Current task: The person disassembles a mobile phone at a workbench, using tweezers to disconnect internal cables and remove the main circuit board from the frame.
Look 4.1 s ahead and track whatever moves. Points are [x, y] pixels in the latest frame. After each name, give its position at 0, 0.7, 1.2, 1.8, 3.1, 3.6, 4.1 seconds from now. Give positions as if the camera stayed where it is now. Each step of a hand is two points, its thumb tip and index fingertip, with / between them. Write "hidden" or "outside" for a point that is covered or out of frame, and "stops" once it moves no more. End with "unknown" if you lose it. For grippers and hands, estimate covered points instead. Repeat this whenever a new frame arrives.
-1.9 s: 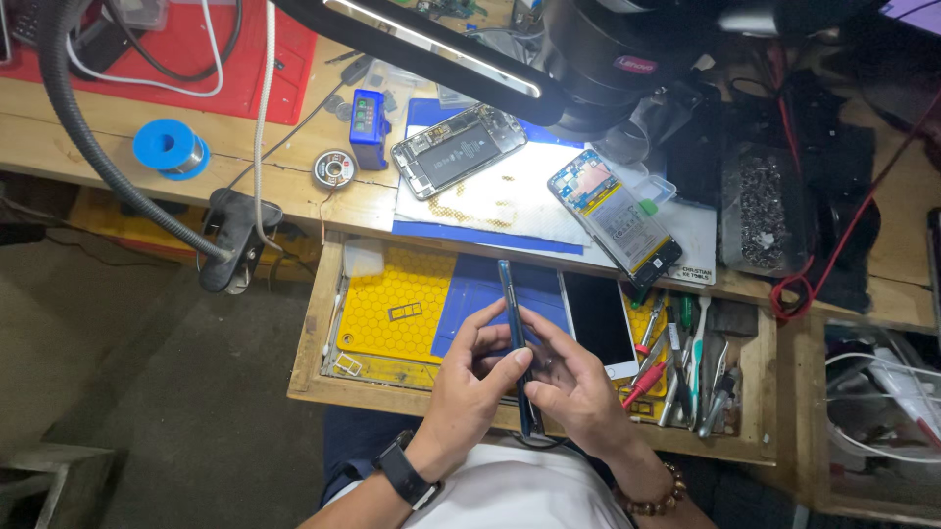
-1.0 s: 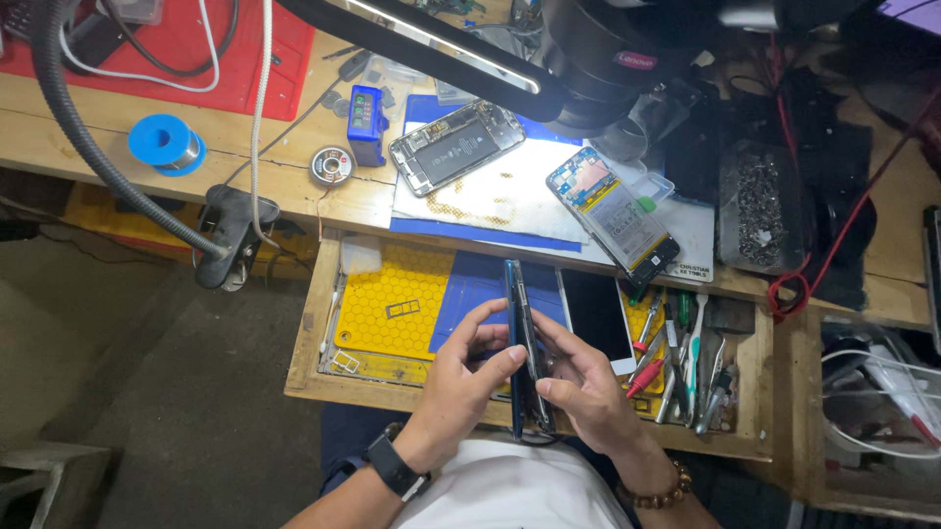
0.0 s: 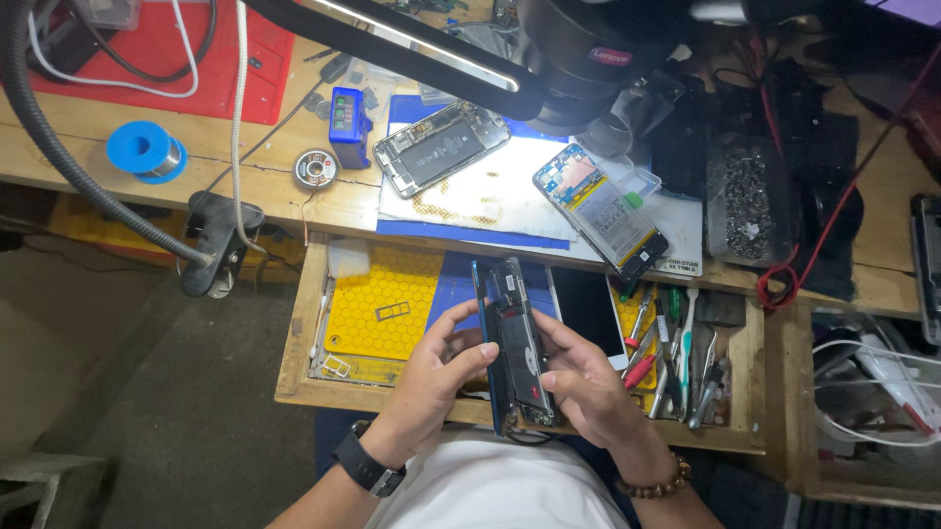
opened phone with exposed silver battery: [525, 345] [529, 336] [529, 339] [552, 340] stops
dark phone back cover: [491, 350] [471, 351] [384, 351] [437, 324] [448, 326] stops
black SIM card tray: [391, 312] [391, 312] hidden hidden [394, 294] [410, 317] [428, 342]
left hand: [490, 347]/[488, 304] [462, 347]/[466, 305] [379, 345]/[395, 295] [429, 308]/[448, 280] [380, 295]/[373, 296] [469, 436]/[478, 435] outside
right hand: [545, 376]/[522, 313] [561, 353]/[517, 318] [561, 359]/[516, 319] [579, 370]/[541, 316] stops

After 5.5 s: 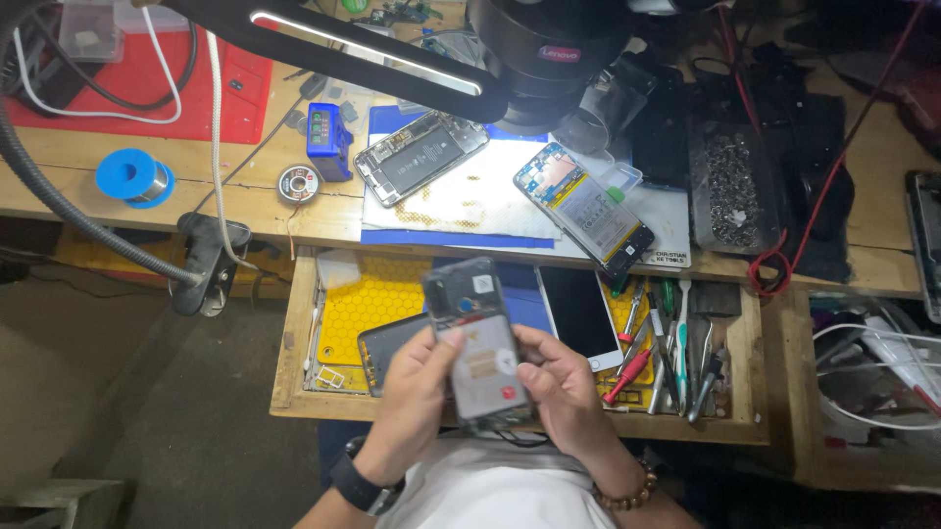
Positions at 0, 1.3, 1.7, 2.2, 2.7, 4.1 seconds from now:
opened phone with exposed silver battery: [476, 341] [433, 348] [432, 347] [438, 365] [428, 374] [415, 375]
silver precision screwdriver with red cap: [632, 314] [632, 314] [632, 314] [603, 331] [570, 349] [489, 326]
left hand: [453, 333]/[475, 326] [380, 317]/[460, 312] [389, 312]/[458, 307] [407, 319]/[472, 321] [397, 316]/[458, 305] [377, 315]/[412, 281]
right hand: [525, 367]/[504, 333] [594, 329]/[597, 313] [654, 342]/[646, 322] [658, 347]/[648, 328] [574, 354]/[600, 329] [482, 330]/[490, 319]

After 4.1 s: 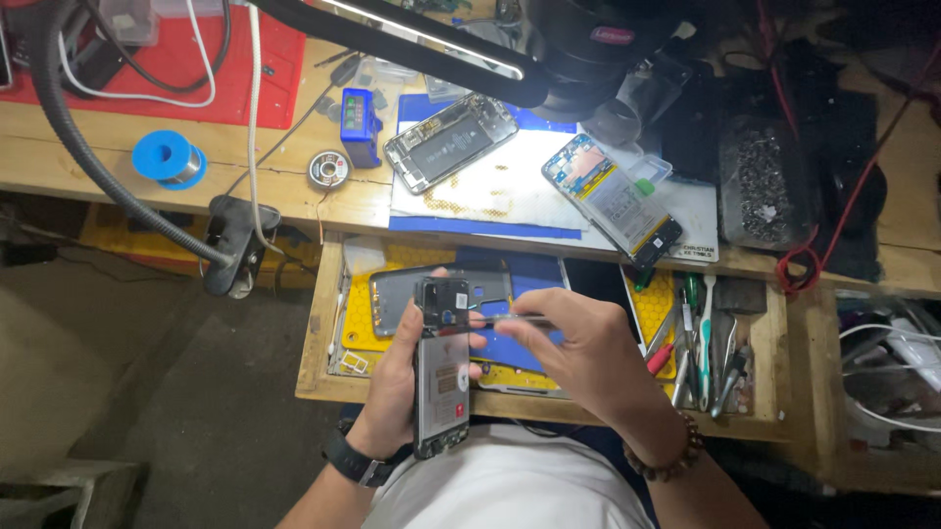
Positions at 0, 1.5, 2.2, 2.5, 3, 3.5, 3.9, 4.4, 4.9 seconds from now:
opened phone with exposed silver battery: [443, 364] [423, 359] [425, 355] [428, 356] [435, 361] stops
silver precision screwdriver with red cap: [515, 320] [494, 310] [474, 317] [496, 310] [474, 322] stops
left hand: [409, 304]/[441, 273] [381, 301]/[417, 267] [375, 295]/[453, 294] [381, 295]/[446, 284] [392, 298]/[437, 268] [396, 297]/[443, 269] [400, 298]/[445, 273] stops
right hand: [513, 321]/[520, 311] [492, 320]/[490, 298] [488, 329]/[491, 321] [499, 322]/[505, 311] [478, 327]/[487, 316] [468, 324]/[479, 308] [460, 326]/[464, 313] [468, 329]/[471, 308] [470, 328]/[469, 300]

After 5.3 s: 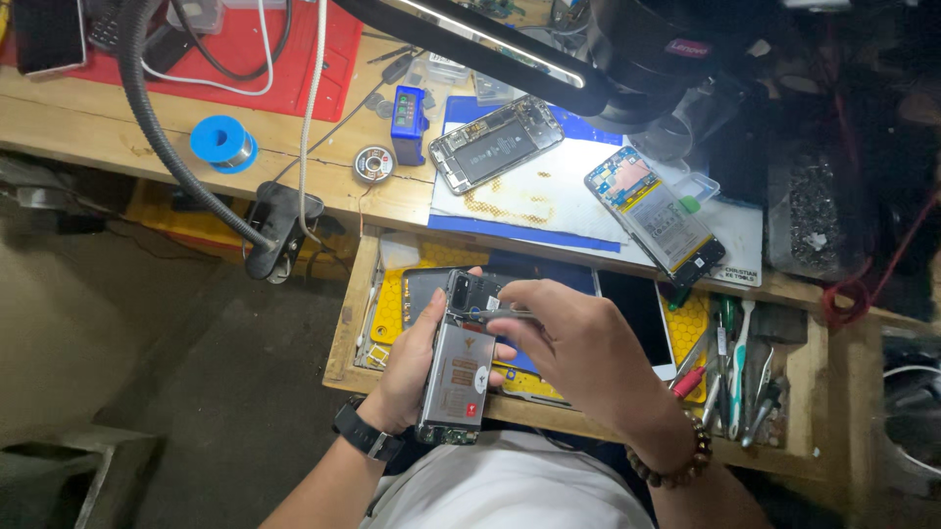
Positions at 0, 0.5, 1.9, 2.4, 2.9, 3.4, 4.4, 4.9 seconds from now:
silver precision screwdriver with red cap: [506, 314] [502, 318] [519, 305] [507, 298] [520, 299] [529, 303] [537, 308] [542, 313]
left hand: [434, 291]/[479, 275] [432, 292]/[478, 274] [421, 290]/[476, 273] [434, 292]/[485, 277] [450, 292]/[494, 274] [450, 293]/[496, 280] [427, 294]/[478, 281] [422, 291]/[494, 299]
right hand: [500, 327]/[502, 305] [502, 333]/[500, 304] [512, 315]/[516, 299] [508, 315]/[506, 296] [523, 313]/[524, 286] [526, 314]/[528, 294] [541, 321]/[539, 297] [540, 322]/[543, 308]

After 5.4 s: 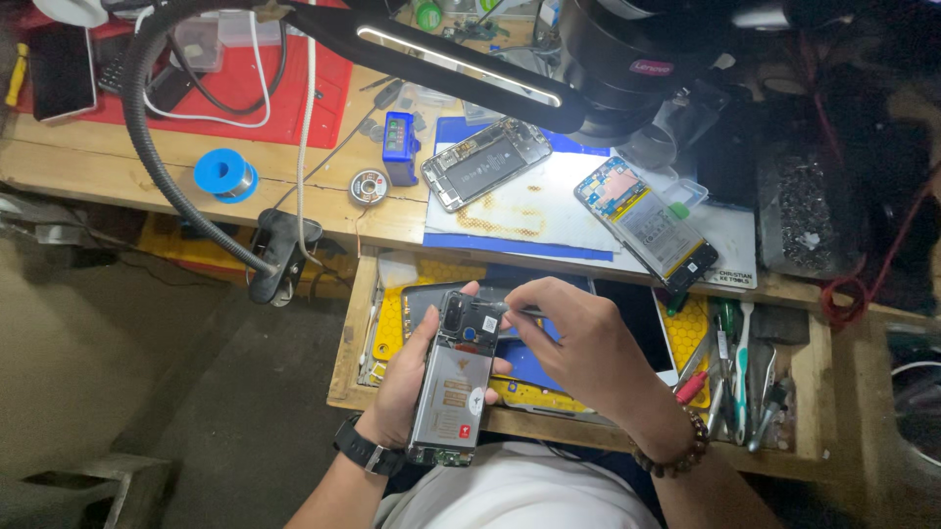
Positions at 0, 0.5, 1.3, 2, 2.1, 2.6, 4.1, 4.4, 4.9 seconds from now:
opened phone with exposed silver battery: [456, 379] [468, 383] [475, 381] [458, 379] [458, 378] [450, 376] [461, 373] [473, 376] [463, 377]
silver precision screwdriver with red cap: [519, 309] [514, 302] [541, 306] [521, 315] [523, 311] [553, 313] [543, 309] stops
left hand: [426, 308]/[475, 288] [445, 310]/[490, 292] [453, 307]/[499, 295] [438, 307]/[485, 292] [438, 307]/[484, 292] [424, 305]/[484, 301] [439, 306]/[489, 292] [451, 304]/[497, 290] [438, 307]/[487, 293]
right hand: [511, 321]/[514, 307] [517, 311]/[526, 301] [535, 320]/[530, 296] [516, 324]/[512, 301] [516, 324]/[514, 302] [545, 324]/[545, 304] [537, 317]/[543, 305] [549, 314]/[553, 309] [533, 316]/[541, 308]

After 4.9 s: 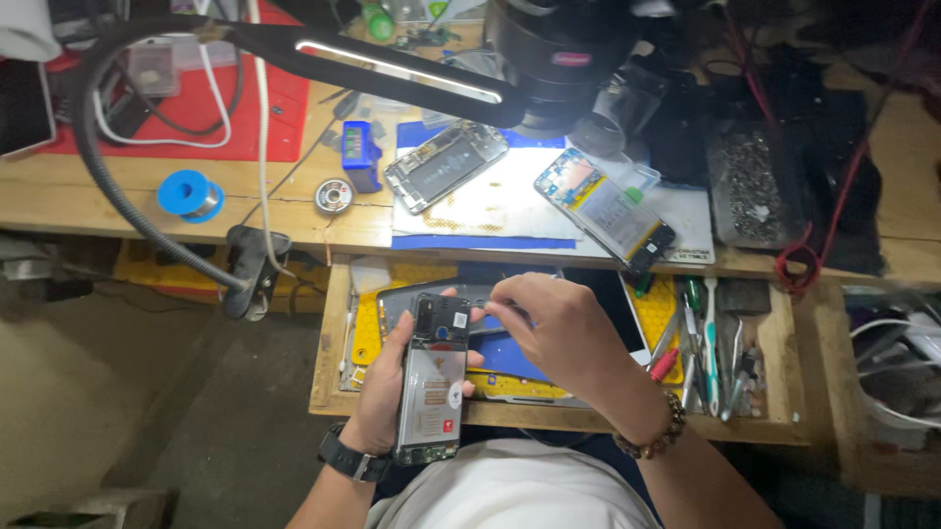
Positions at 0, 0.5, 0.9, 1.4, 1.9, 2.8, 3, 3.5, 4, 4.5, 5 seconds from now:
left hand: [402, 310]/[452, 292] [399, 313]/[450, 293] [399, 315]/[449, 297] [394, 314]/[444, 297] [394, 315]/[442, 296] [387, 313]/[452, 316] [385, 313]/[446, 303] stops
right hand: [494, 310]/[501, 301] [488, 313]/[500, 303] [490, 320]/[486, 299] [486, 314]/[480, 289] [486, 315]/[478, 291] [490, 327]/[491, 318] [499, 315]/[501, 300] [490, 318]/[489, 307] [485, 311]/[478, 298] [491, 312]/[487, 290] [495, 310]/[486, 290]

